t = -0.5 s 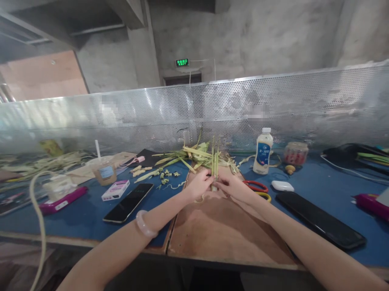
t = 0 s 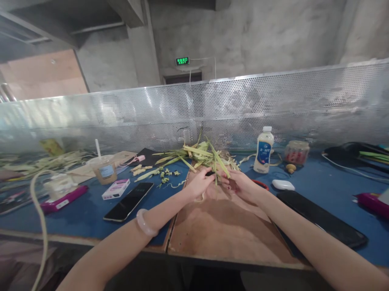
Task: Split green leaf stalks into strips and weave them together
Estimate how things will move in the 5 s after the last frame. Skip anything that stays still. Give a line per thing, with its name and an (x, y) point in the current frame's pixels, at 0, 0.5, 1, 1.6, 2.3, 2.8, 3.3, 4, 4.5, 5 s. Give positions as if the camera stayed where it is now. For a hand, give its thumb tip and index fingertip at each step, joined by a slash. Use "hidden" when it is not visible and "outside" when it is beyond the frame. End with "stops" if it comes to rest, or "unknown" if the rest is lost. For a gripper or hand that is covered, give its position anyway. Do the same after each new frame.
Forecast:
scissors with red and yellow handles: (259, 186) (259, 186) (244, 189) (246, 173) (234, 178) stops
split green leaf stalk: (219, 162) (212, 166) (205, 162) (198, 154) stops
green leaf strip: (216, 176) (220, 191) stops
left hand: (217, 176)/(217, 169) (211, 167)/(210, 166) (207, 166)/(205, 163) (200, 161)/(197, 158) (200, 160)/(197, 157) (202, 161)/(198, 158) stops
right hand: (223, 173)/(226, 178) (229, 173)/(233, 176) (248, 192)/(251, 188) (240, 174)/(246, 172) (227, 179)/(229, 182) (227, 181)/(229, 183) (226, 180)/(229, 183) (228, 182)/(227, 183) stops

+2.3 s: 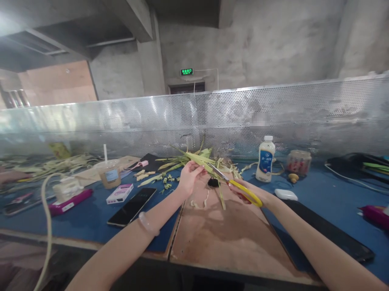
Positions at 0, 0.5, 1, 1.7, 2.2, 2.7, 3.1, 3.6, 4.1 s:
left hand: (204, 167)/(200, 164) (205, 169)/(201, 165) (205, 168)/(202, 165) (205, 169)/(203, 167) (206, 168)/(202, 164) (207, 169)/(203, 164) (208, 170)/(201, 163) stops

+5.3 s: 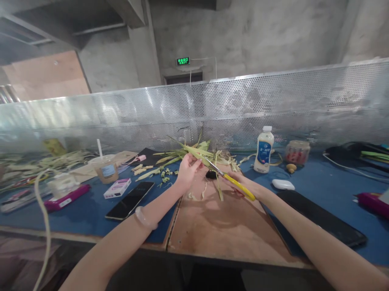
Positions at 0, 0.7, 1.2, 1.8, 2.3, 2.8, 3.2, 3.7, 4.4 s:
scissors with red and yellow handles: (230, 179) (229, 180) (228, 180) (227, 181) (225, 179) (222, 178) (221, 177) (221, 177) (237, 185)
split green leaf stalk: (196, 154) (198, 155) (198, 155) (199, 156) (200, 157) (201, 155) (201, 154) (204, 155) (207, 165)
left hand: (202, 160)/(199, 156) (203, 162)/(200, 156) (205, 163)/(201, 156) (206, 165)/(204, 156) (208, 167)/(205, 155) (210, 167)/(208, 157) (211, 168)/(210, 158) (211, 170)/(211, 161) (208, 168)/(210, 168)
right hand: (224, 181)/(221, 179) (223, 181)/(224, 182) (222, 183)/(228, 183) (220, 182)/(227, 181) (220, 181)/(226, 180) (219, 181)/(225, 179) (219, 180)/(223, 175) (219, 179)/(223, 173) (234, 178)/(237, 178)

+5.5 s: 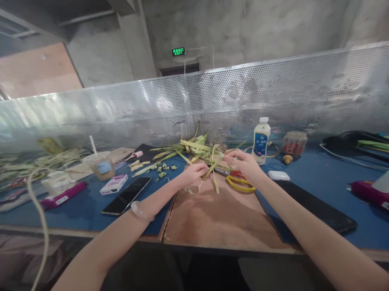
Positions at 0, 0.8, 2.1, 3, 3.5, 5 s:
split green leaf stalk: (210, 167) (203, 159) (199, 156) (204, 159) (208, 163) (210, 165)
left hand: (210, 169)/(210, 177) (200, 162)/(198, 167) (198, 158)/(199, 162) (207, 164)/(209, 164) (204, 165)/(209, 167) (212, 168)/(217, 170)
right hand: (225, 159)/(225, 161) (278, 131)/(276, 134) (313, 142)/(294, 157) (212, 164)/(212, 170) (214, 164)/(213, 168) (213, 169)/(212, 173)

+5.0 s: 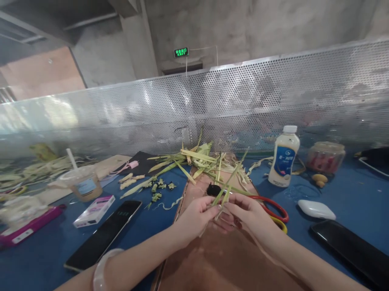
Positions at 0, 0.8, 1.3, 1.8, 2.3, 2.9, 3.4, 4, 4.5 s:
split green leaf stalk: (220, 196) (216, 204) (218, 200) (212, 195) (212, 198) (211, 202) (211, 197) (202, 186) (201, 183)
left hand: (224, 206)/(230, 205) (227, 212)/(234, 209) (226, 212)/(233, 206) (220, 201)/(229, 202) (213, 196)/(224, 198) (213, 198)/(217, 194) (220, 205)/(224, 204) (209, 192)/(213, 200) (210, 192)/(213, 201)
right hand: (224, 204)/(223, 207) (224, 204)/(221, 213) (226, 207)/(221, 213) (228, 194)/(227, 206) (214, 210)/(215, 223) (214, 214)/(205, 212) (213, 219)/(206, 207) (245, 190)/(241, 192) (244, 181)/(238, 179)

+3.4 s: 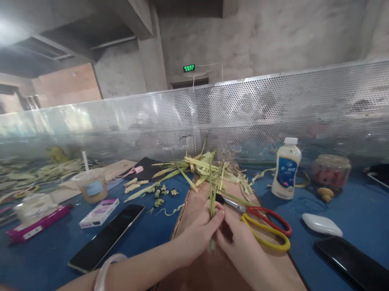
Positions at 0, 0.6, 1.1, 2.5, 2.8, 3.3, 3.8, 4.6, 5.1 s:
split green leaf stalk: (213, 204) (204, 192) (203, 189) (209, 197) (210, 193) (216, 195) (218, 196) (198, 187) (178, 175)
narrow green leaf strip: hidden (243, 184) (241, 183) (228, 199) (227, 192) (224, 195) (222, 195) (199, 182) (175, 165)
left hand: (221, 211)/(225, 211) (211, 197)/(215, 207) (212, 198)/(215, 208) (211, 199)/(218, 206) (215, 200)/(220, 201) (221, 208)/(229, 204) (222, 211)/(231, 207) (206, 195)/(212, 206) (185, 178)/(183, 187)
right hand: (214, 225)/(208, 214) (248, 200)/(244, 202) (247, 190)/(240, 188) (223, 212)/(216, 214) (224, 212)/(219, 213) (223, 214)/(220, 225) (221, 216)/(215, 226) (213, 230)/(208, 233) (231, 212)/(227, 207)

